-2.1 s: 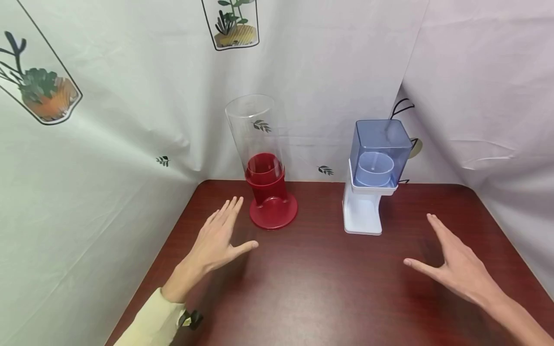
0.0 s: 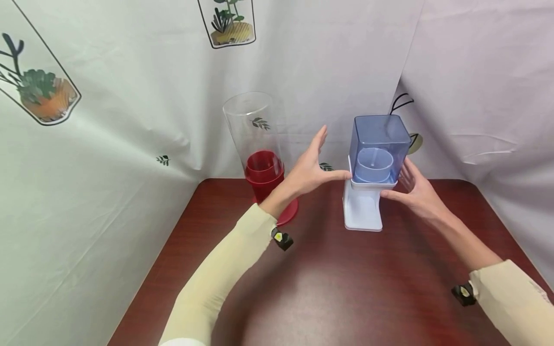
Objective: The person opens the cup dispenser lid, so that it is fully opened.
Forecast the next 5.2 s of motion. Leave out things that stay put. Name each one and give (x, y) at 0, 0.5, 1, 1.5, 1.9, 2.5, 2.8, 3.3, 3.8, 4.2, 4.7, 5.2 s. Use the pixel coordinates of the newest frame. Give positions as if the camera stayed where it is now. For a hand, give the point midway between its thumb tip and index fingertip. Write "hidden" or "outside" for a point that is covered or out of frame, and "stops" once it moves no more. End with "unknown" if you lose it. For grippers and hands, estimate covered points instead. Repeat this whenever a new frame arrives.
translucent blue dispenser lid: (378, 148) (378, 148) (379, 148) (379, 148) (379, 149) (378, 153) (375, 157) (372, 164) (367, 174) (363, 181) (359, 190) (354, 197)
white cup dispenser base: (364, 197) (364, 197) (364, 197) (364, 198) (365, 198) (364, 202) (362, 207) (359, 214) (355, 224) (352, 232) (349, 241) (345, 247)
left hand: (337, 146) (353, 135) (363, 131) (365, 131) (366, 132) (365, 136) (362, 141) (358, 148) (350, 160) (341, 170) (327, 182) (317, 202)
right hand: (390, 171) (383, 168) (375, 171) (373, 172) (373, 171) (373, 176) (370, 181) (368, 190) (363, 201) (361, 209) (357, 216) (354, 222)

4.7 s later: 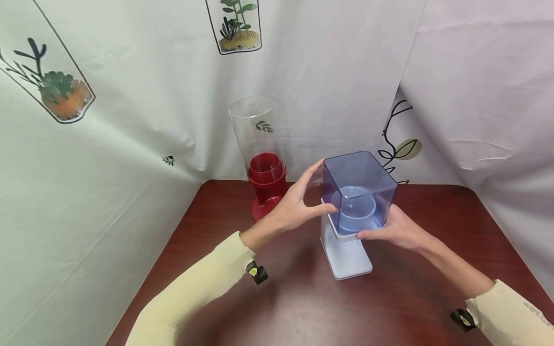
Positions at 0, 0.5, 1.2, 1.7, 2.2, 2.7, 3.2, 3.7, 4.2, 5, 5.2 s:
translucent blue dispenser lid: (358, 191) (354, 198) (350, 201) (347, 204) (346, 206) (346, 205) (344, 205) (342, 204) stops
white cup dispenser base: (348, 240) (344, 246) (341, 250) (340, 252) (340, 253) (338, 252) (337, 252) (337, 250) stops
left hand: (328, 183) (318, 202) (326, 222) (327, 231) (328, 227) stops
right hand: (356, 217) (353, 223) (355, 231) (358, 234) (361, 234) (365, 236) (362, 228) (361, 219) (357, 215) (356, 207) (355, 206)

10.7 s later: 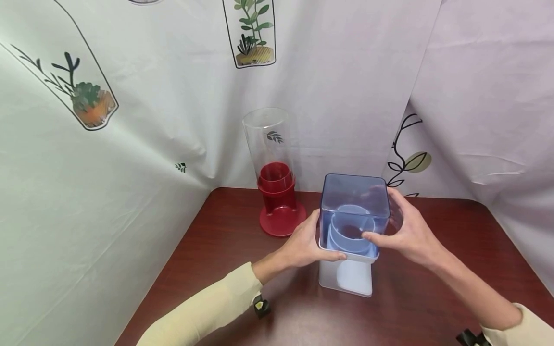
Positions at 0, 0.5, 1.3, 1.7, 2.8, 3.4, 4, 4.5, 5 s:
translucent blue dispenser lid: (354, 213) (355, 213) (355, 213) (354, 212) (370, 207) (387, 199) (398, 200) (400, 208) (403, 215)
white cup dispenser base: (348, 257) (348, 257) (348, 256) (348, 256) (349, 254) (344, 252) (328, 249) (311, 247) (292, 245)
left hand: (338, 235) (338, 235) (339, 235) (339, 236) (338, 234) (333, 234) (315, 232) (297, 231) (277, 230)
right hand: (366, 214) (365, 214) (366, 212) (367, 211) (384, 208) (401, 201) (412, 204) (414, 212) (418, 218)

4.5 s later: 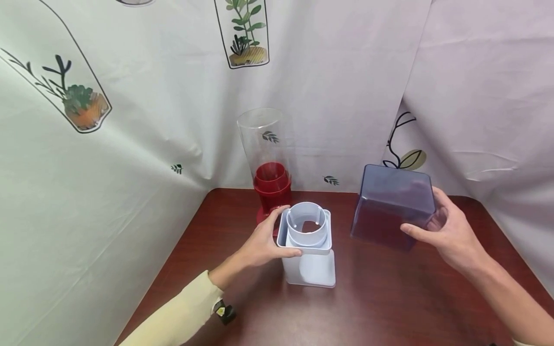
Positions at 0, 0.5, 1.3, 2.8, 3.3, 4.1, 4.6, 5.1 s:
translucent blue dispenser lid: (394, 206) (397, 213) (400, 228) (414, 240) (416, 239) (416, 236) (415, 232) (412, 227)
white cup dispenser base: (306, 246) (288, 245) (269, 242) (275, 239) (285, 237) (311, 226) (322, 218) (329, 209)
left hand: (293, 230) (273, 230) (251, 227) (258, 224) (268, 222) (297, 209) (308, 202) (316, 192)
right hand: (408, 210) (412, 216) (415, 228) (431, 239) (433, 240) (433, 228) (433, 223) (430, 216)

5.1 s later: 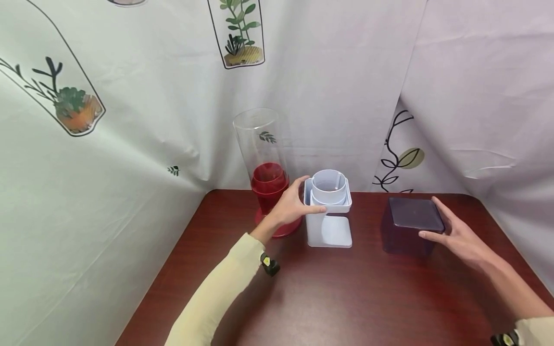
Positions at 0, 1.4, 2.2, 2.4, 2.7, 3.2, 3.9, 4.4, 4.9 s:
translucent blue dispenser lid: (411, 226) (409, 207) stops
white cup dispenser base: (327, 210) (337, 195) (341, 191) stops
left hand: (314, 193) (327, 178) (328, 174) (330, 174) (332, 176) (330, 176) (322, 182) (309, 193) (282, 198)
right hand: (429, 215) (424, 199) (425, 197) (425, 197) (425, 197) (426, 197) (434, 195) (428, 194) (403, 197)

